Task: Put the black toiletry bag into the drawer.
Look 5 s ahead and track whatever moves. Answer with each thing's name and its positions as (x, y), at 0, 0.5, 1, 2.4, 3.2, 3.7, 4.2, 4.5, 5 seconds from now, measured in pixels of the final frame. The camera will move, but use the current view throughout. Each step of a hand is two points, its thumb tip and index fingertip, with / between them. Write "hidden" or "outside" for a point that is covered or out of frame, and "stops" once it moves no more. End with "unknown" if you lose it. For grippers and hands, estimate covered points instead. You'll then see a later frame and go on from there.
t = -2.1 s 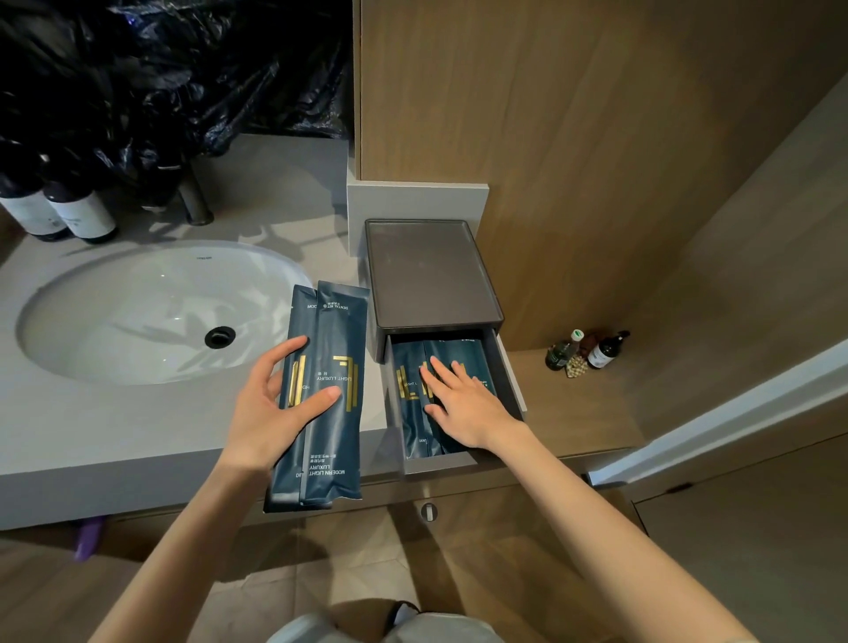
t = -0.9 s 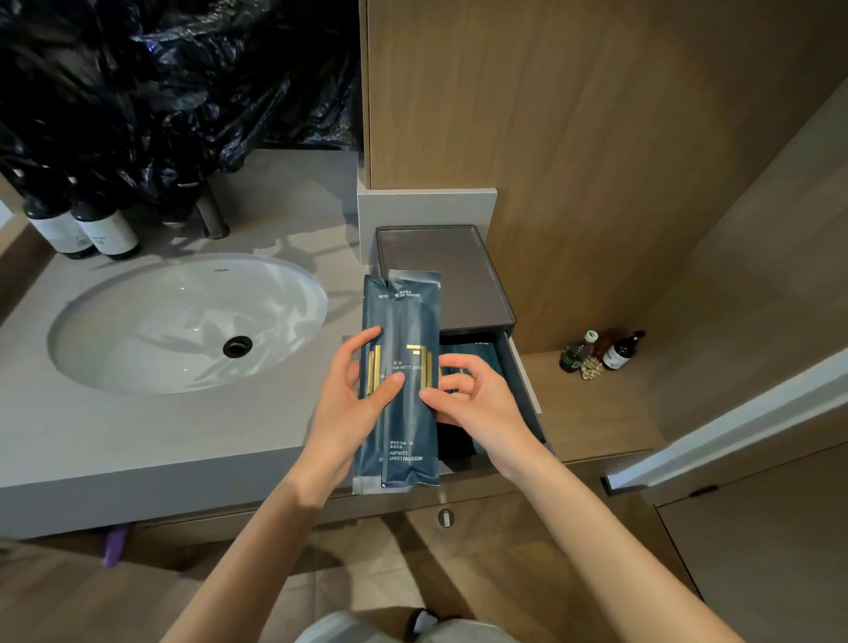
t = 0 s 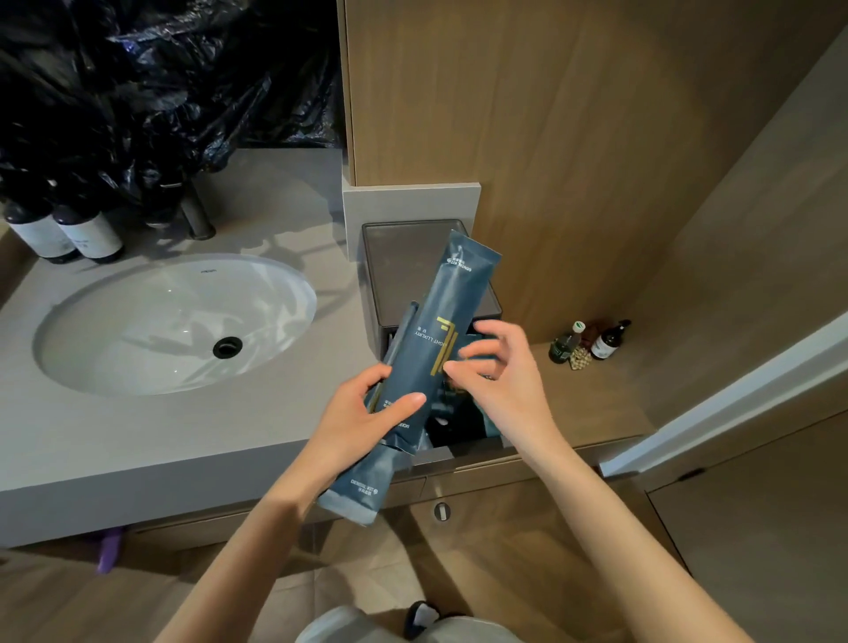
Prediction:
long teal amenity packet: (435, 342) (410, 379) (511, 412) (424, 392) (417, 389) stops
long teal amenity packet: (376, 431) (365, 364) (328, 366) (346, 408) (416, 400) (453, 391) (471, 403) (451, 387) (448, 386)
left hand: (421, 395)/(418, 379) (398, 391)/(396, 369) (334, 355)/(340, 331) (349, 400)/(350, 365) (416, 402)/(392, 333) (448, 389)/(434, 346) (422, 412)/(411, 364) stops
right hand: (445, 363)/(467, 328) (427, 374)/(418, 359) (502, 392)/(489, 386) (445, 443)/(425, 368) (433, 384)/(427, 383) (467, 377)/(465, 377) (476, 380)/(473, 373) (463, 361)/(462, 355) (456, 367)/(453, 357)

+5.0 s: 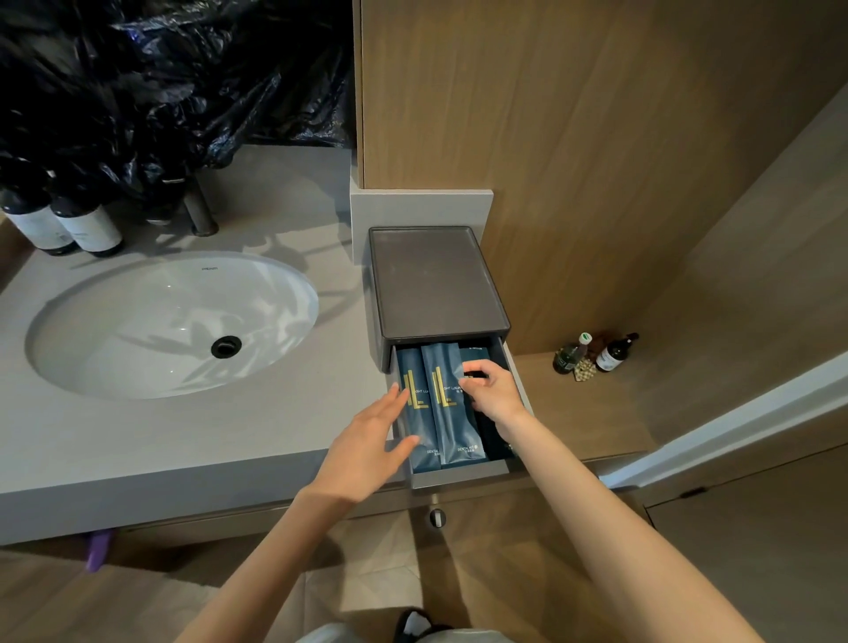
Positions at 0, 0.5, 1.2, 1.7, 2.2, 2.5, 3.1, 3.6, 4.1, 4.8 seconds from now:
long teal amenity packet: (450, 402) (446, 404) (436, 408) stops
left hand: (421, 432)/(409, 380) (421, 432)/(409, 380) (419, 433)/(408, 378) (377, 433)/(369, 380) outside outside outside outside outside outside
right hand: (460, 382)/(457, 371) (445, 390)/(452, 352) (432, 454)/(407, 374) (433, 408)/(418, 371) (232, 477)/(206, 447) outside outside outside outside outside

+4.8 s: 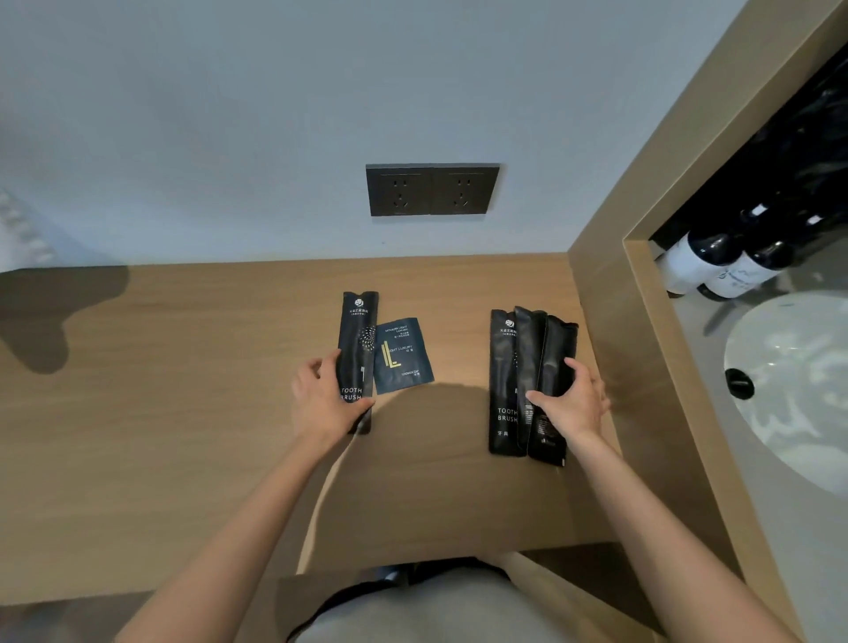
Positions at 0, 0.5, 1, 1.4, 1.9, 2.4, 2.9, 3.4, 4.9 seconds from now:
small teal sachet: (401, 354) (401, 354) (399, 354) (402, 374) (427, 354) (559, 451) outside outside outside
black toothbrush packet: (356, 358) (359, 348) (362, 336) (382, 342) (375, 344) (514, 439) outside outside outside
black toothbrush packet: (555, 390) (554, 387) (440, 354) (418, 353) (465, 351) (645, 470) outside outside outside
left hand: (371, 399)/(339, 355) (371, 368)/(337, 341) (366, 353)/(358, 351) (379, 360)/(376, 356) (365, 360)/(358, 361) (497, 471)/(517, 450) outside outside outside
right hand: (528, 392)/(566, 360) (535, 393)/(587, 354) (426, 340)/(427, 345) (405, 351)/(410, 345) (447, 352)/(458, 340) (603, 467)/(621, 441) outside outside outside

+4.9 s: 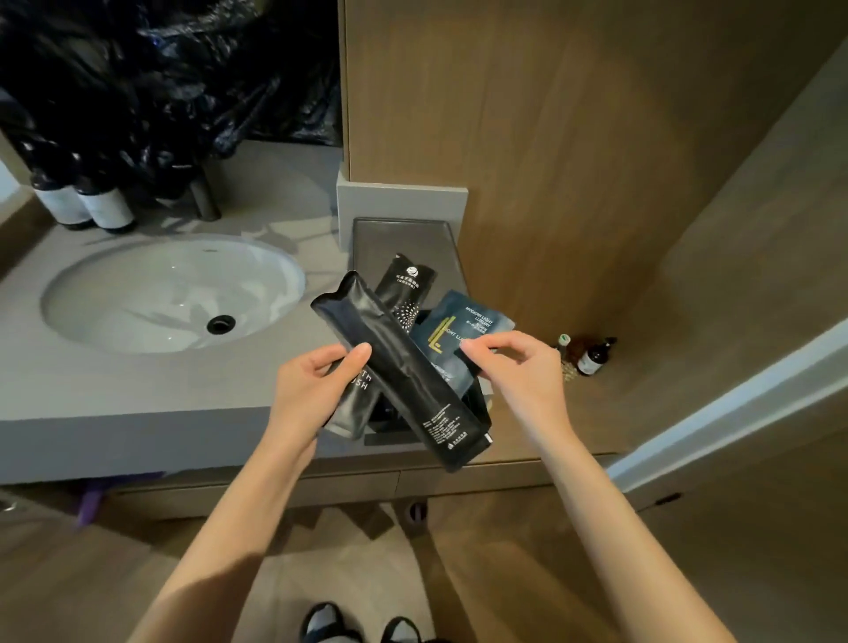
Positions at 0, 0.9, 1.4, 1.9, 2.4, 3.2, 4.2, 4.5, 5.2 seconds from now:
small teal sachet: (460, 338) (416, 364) (433, 373) hidden hidden hidden (444, 358) stops
black toothbrush packet: (379, 347) (295, 337) (304, 343) (344, 329) (386, 322) (389, 310) (348, 306) (322, 313) (323, 318)
black toothbrush packet: (401, 371) (305, 355) (312, 360) (356, 345) (401, 344) (393, 313) (432, 325) (467, 372) (387, 364)
left hand: (370, 344)/(376, 365) (286, 337)/(290, 346) (297, 344)/(293, 356) (335, 327)/(339, 336) (379, 321)/(383, 323) (372, 302)/(368, 341) (342, 306)/(342, 292) (313, 317)/(310, 301) (314, 325)/(312, 307)
right hand: (465, 341)/(467, 343) (431, 361)/(426, 335) (412, 387)/(414, 345) (421, 376)/(416, 349) (411, 341)/(408, 340) (406, 328)/(407, 338) (449, 332)/(442, 336) (475, 370)/(470, 375) (391, 358)/(403, 341)

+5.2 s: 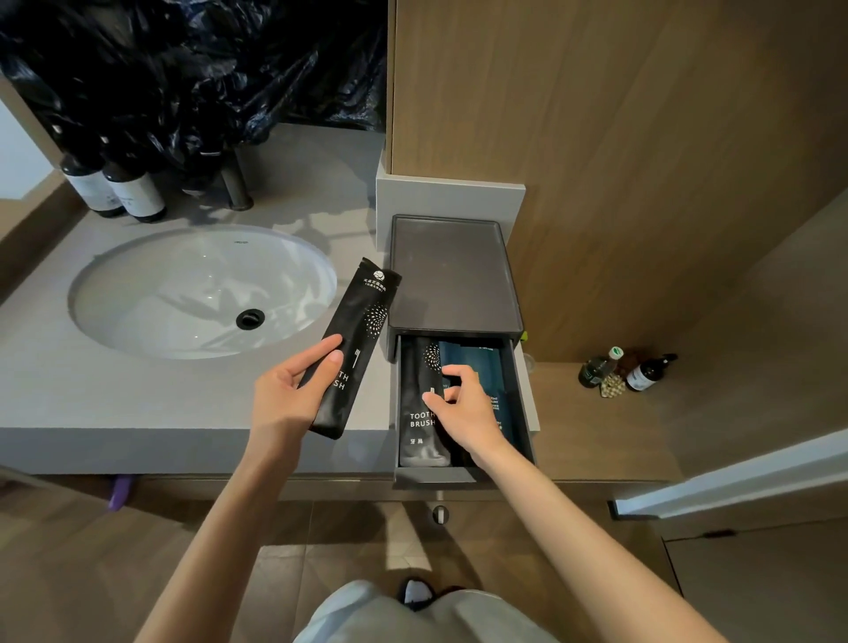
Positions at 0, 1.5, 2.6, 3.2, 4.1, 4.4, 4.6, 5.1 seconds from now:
black toothbrush packet: (352, 347) (476, 394) (450, 397) (449, 400) (440, 403) stops
left hand: (341, 356)/(340, 334) (421, 387)/(433, 366) (424, 402)/(414, 360) (432, 391)/(429, 352) (422, 388)/(417, 343) (343, 403)/(334, 357) (233, 464)/(227, 424) outside
right hand: (427, 389)/(441, 367) (480, 349)/(473, 339) (464, 362)/(461, 352) (437, 439)/(443, 366) (462, 404)/(449, 365) (450, 372)/(434, 333) (386, 382)/(373, 346) (29, 453)/(12, 429)

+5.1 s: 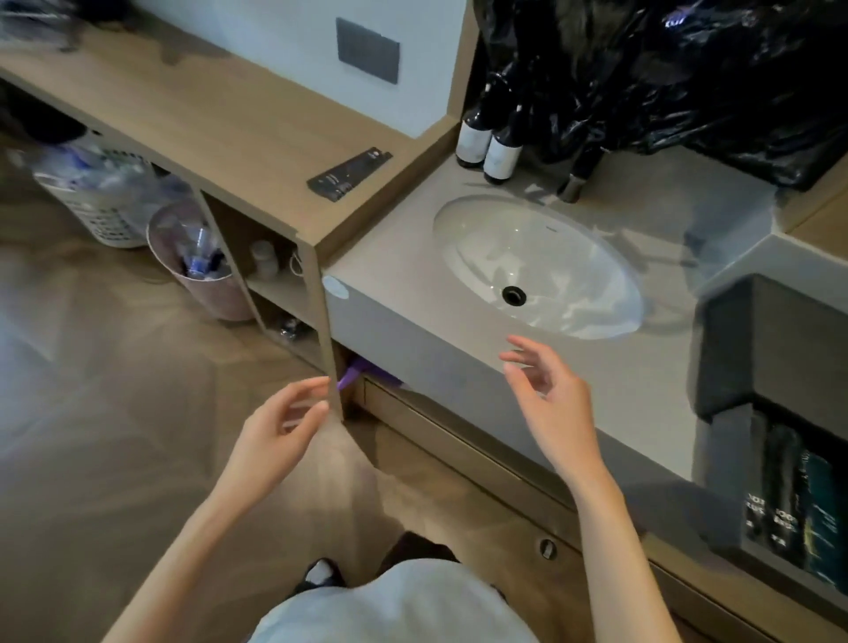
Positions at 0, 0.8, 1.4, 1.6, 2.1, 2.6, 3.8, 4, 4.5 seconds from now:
black toothbrush packet: (342, 172) (342, 172) (342, 172) (350, 170) (320, 171) (317, 168) (285, 144) (267, 187) (303, 335)
black toothbrush packet: (356, 175) (356, 175) (356, 175) (363, 171) (349, 183) (350, 192) (309, 203) (286, 259) (269, 467)
left hand: (328, 406)/(334, 378) (256, 145)/(259, 133) (326, 173)/(330, 168) (332, 183)/(340, 178) (291, 177)/(303, 170) (307, 178)/(319, 159) (270, 152)/(289, 139) (252, 194)/(271, 183) (290, 338)/(308, 328)
right hand: (508, 364)/(503, 340) (314, 148)/(314, 125) (340, 179)/(358, 166) (337, 187)/(357, 175) (319, 193)/(344, 191) (329, 187)/(364, 183) (297, 196)/(315, 200) (273, 258)/(290, 251) (266, 468)/(278, 451)

